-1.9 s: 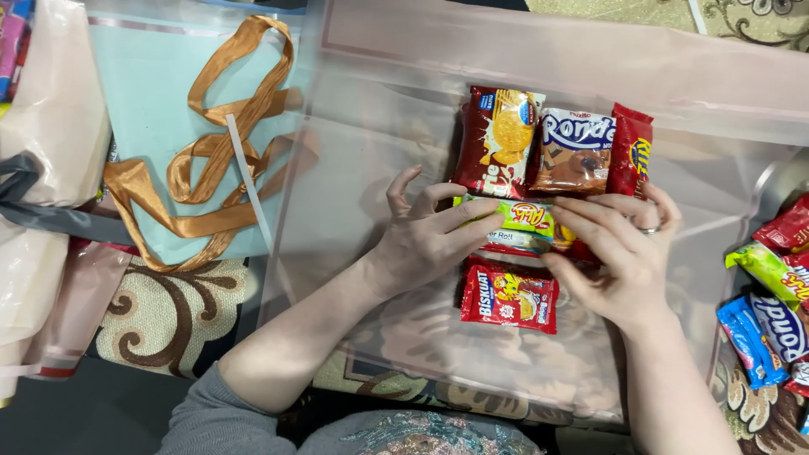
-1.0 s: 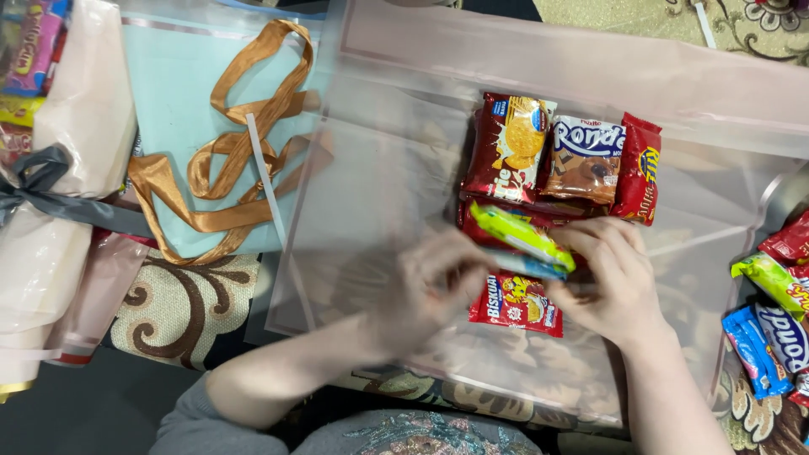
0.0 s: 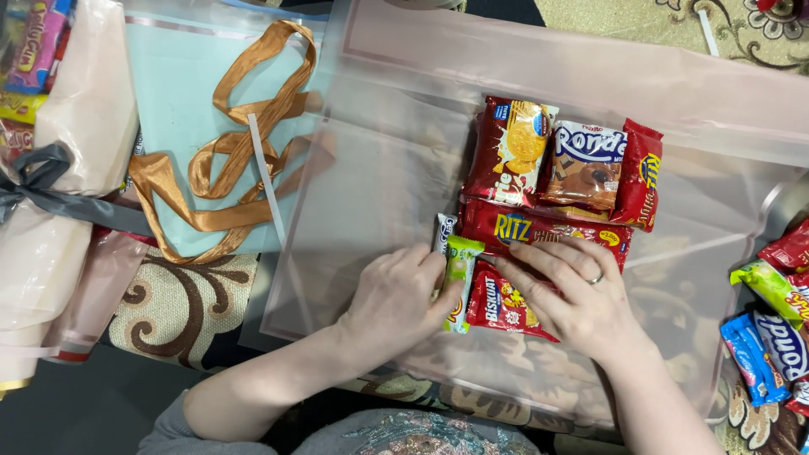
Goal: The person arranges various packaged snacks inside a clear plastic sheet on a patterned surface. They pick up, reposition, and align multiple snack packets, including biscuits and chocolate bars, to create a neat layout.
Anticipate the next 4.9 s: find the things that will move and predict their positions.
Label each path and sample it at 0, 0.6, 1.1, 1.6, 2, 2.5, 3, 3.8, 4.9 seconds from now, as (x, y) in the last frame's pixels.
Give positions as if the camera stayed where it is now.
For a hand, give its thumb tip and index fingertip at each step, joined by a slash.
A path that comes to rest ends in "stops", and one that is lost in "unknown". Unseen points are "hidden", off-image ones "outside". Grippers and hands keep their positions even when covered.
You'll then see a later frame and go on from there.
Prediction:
green Ahh snack bar: (458, 283) (512, 283) (524, 234) (518, 223) (521, 221) (522, 221) (528, 225) stops
white and blue wafer roll packet: (442, 240) (447, 224) (448, 218) (480, 262) (524, 250) (508, 248) (521, 252) stops
left hand: (461, 286)/(432, 289) (467, 272)/(465, 288) (448, 250)/(431, 235) (440, 252)/(449, 248) (479, 225)/(479, 242) (461, 208)/(479, 213) (494, 240)/(494, 226) (500, 238)/(506, 222) (504, 240)/(515, 223)
right hand: (515, 284)/(500, 267) (504, 299)/(514, 278) (551, 238)/(556, 237) (542, 228)/(544, 222) (594, 237)/(556, 223) (535, 249)/(538, 243) (522, 256)/(546, 247) (536, 253)/(556, 227) (568, 267)/(588, 227)

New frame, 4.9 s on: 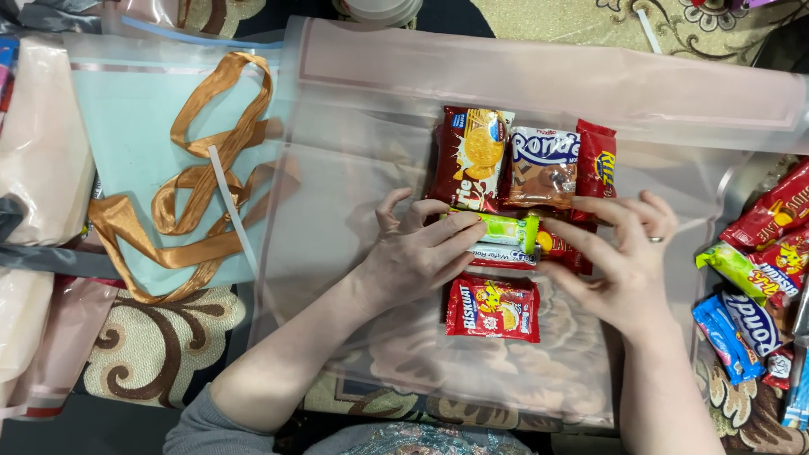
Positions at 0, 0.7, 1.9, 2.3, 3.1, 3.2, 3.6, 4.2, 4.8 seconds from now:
right hand: (536, 265)/(550, 225) (532, 249)/(536, 238) outside outside outside outside outside (781, 166)/(786, 166) (544, 272)/(536, 247)

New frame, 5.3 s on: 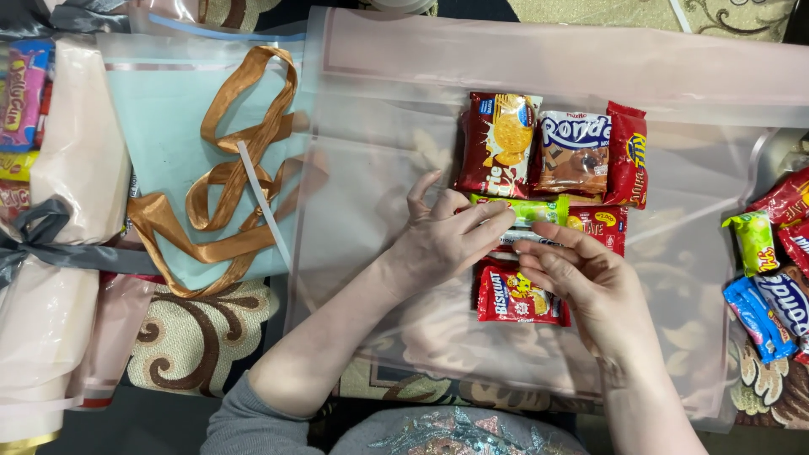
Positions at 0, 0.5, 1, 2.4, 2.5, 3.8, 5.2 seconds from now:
green Ahh snack bar: (521, 212) (520, 213) (519, 214) (519, 217) (518, 216) (524, 214) (499, 223)
white and blue wafer roll packet: (517, 236) (514, 237) (517, 241) (518, 243) (516, 242) (519, 240) (496, 248)
red Biskuat packet: (522, 296) (522, 296) (522, 296) (522, 296) (519, 297) (500, 311) (500, 311)
left hand: (502, 224)/(508, 214) (501, 227)/(512, 218) (496, 235)/(510, 218) (493, 235)/(504, 225) (490, 235)/(502, 224) (455, 169)/(457, 140) (460, 254)/(459, 211)
right hand: (549, 260)/(539, 227) (542, 257)/(529, 233) (537, 260)/(539, 248) (570, 287)/(578, 278) (550, 318)/(562, 276) (611, 197)/(655, 146) (529, 260)/(544, 206)

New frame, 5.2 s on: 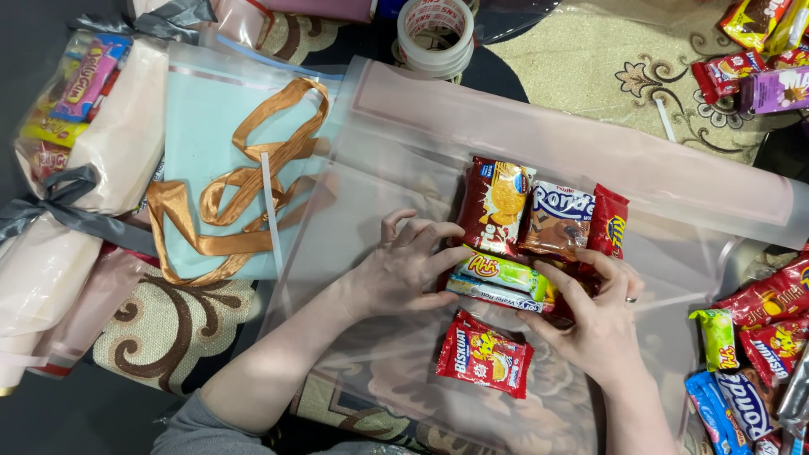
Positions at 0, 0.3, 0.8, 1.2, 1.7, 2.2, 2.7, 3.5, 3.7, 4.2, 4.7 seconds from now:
brown Marie biscuit packet: (496, 205) (496, 205) (496, 205) (496, 205) (496, 205) (496, 205) (496, 205) (485, 211) (484, 206) (401, 170) (390, 203)
left hand: (459, 293)/(466, 252) (462, 296)/(470, 256) (478, 293)/(494, 276) (482, 297)/(496, 272) (471, 280)/(475, 224) (473, 276)/(477, 227) (471, 281)/(477, 223) (489, 175)/(475, 169) (486, 169)/(476, 163) (403, 122)/(407, 114) (398, 150)/(413, 142)
right hand: (523, 312)/(544, 264) (523, 310)/(542, 264) (520, 311)/(542, 265) (521, 312)/(543, 265) (563, 297)/(580, 238) (560, 298)/(579, 240) (564, 300)/(586, 238) (604, 298)/(622, 249) (602, 293)/(620, 246) (710, 284)/(722, 257) outside

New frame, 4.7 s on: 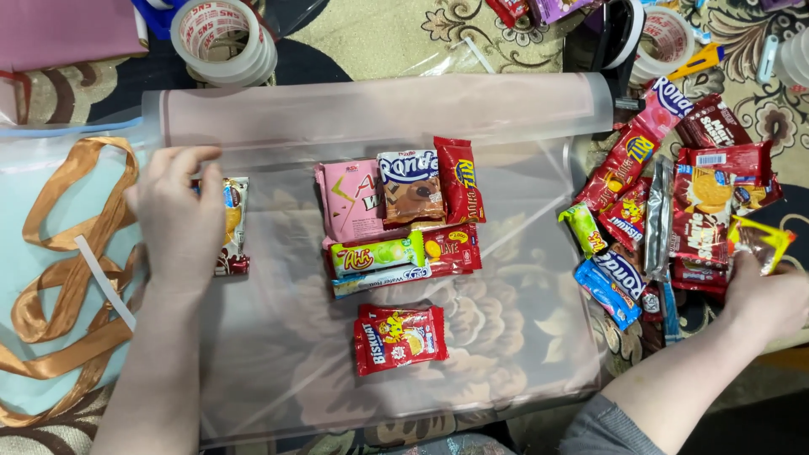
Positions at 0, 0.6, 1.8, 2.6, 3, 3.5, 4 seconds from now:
red Biskuat packet: (401, 337) (401, 337) (401, 337) (392, 216) (343, 205) (330, 208) (330, 208)
brown Marie biscuit packet: (225, 225) (167, 240) stops
orange and yellow Snaps packet: (758, 245) (382, 214) (295, 196) (180, 172) (155, 177) (273, 205) (274, 212)
left hand: (208, 169)/(222, 155) (392, 222)/(385, 182) (324, 179)/(314, 154) (247, 147)/(239, 126) (256, 144)/(240, 125) (333, 183)/(323, 158) (330, 184)/(317, 161)
right hand: (745, 252)/(770, 268) (437, 237)/(441, 202) (464, 267)/(462, 275) (399, 219)/(390, 166) (349, 199)/(350, 165) (426, 157)/(416, 148) (412, 220)/(403, 168)

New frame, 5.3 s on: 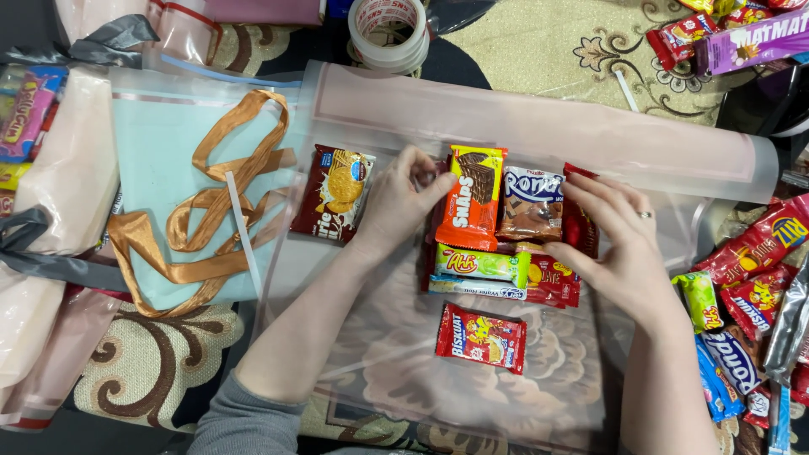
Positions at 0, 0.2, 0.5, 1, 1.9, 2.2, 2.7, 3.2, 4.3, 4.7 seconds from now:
red Biskuat packet: (476, 204) (476, 204) (476, 204) (476, 204) (442, 183) (406, 147) (542, 193) (531, 209) (523, 215) (526, 215)
orange and yellow Snaps packet: (471, 197) (470, 199) (469, 201) (434, 177) (383, 179) stops
brown and white Rondo packet: (532, 205) (531, 205) (532, 206) (672, 203) (670, 228) stops
red packet with round biscuit picture: hidden hidden hidden (529, 214) (507, 211) (478, 216) (494, 235) (475, 211) stops
left hand: (453, 178)/(431, 178) (465, 196)/(439, 206) (439, 178)/(428, 197) (419, 177)/(411, 190) (442, 191)/(419, 201) (405, 159)/(378, 179) (536, 200)/(496, 216) (465, 241)/(475, 195) (458, 239)/(472, 189) (481, 233)/(486, 188)
right hand: (548, 249)/(563, 189) (530, 247)/(540, 180) (536, 232)/(542, 181) (649, 213)/(698, 190) (510, 235)/(513, 176) (477, 239)/(479, 179) (561, 174)/(569, 152) (541, 197)/(551, 168) (526, 248)/(539, 184) (608, 222)/(614, 191)

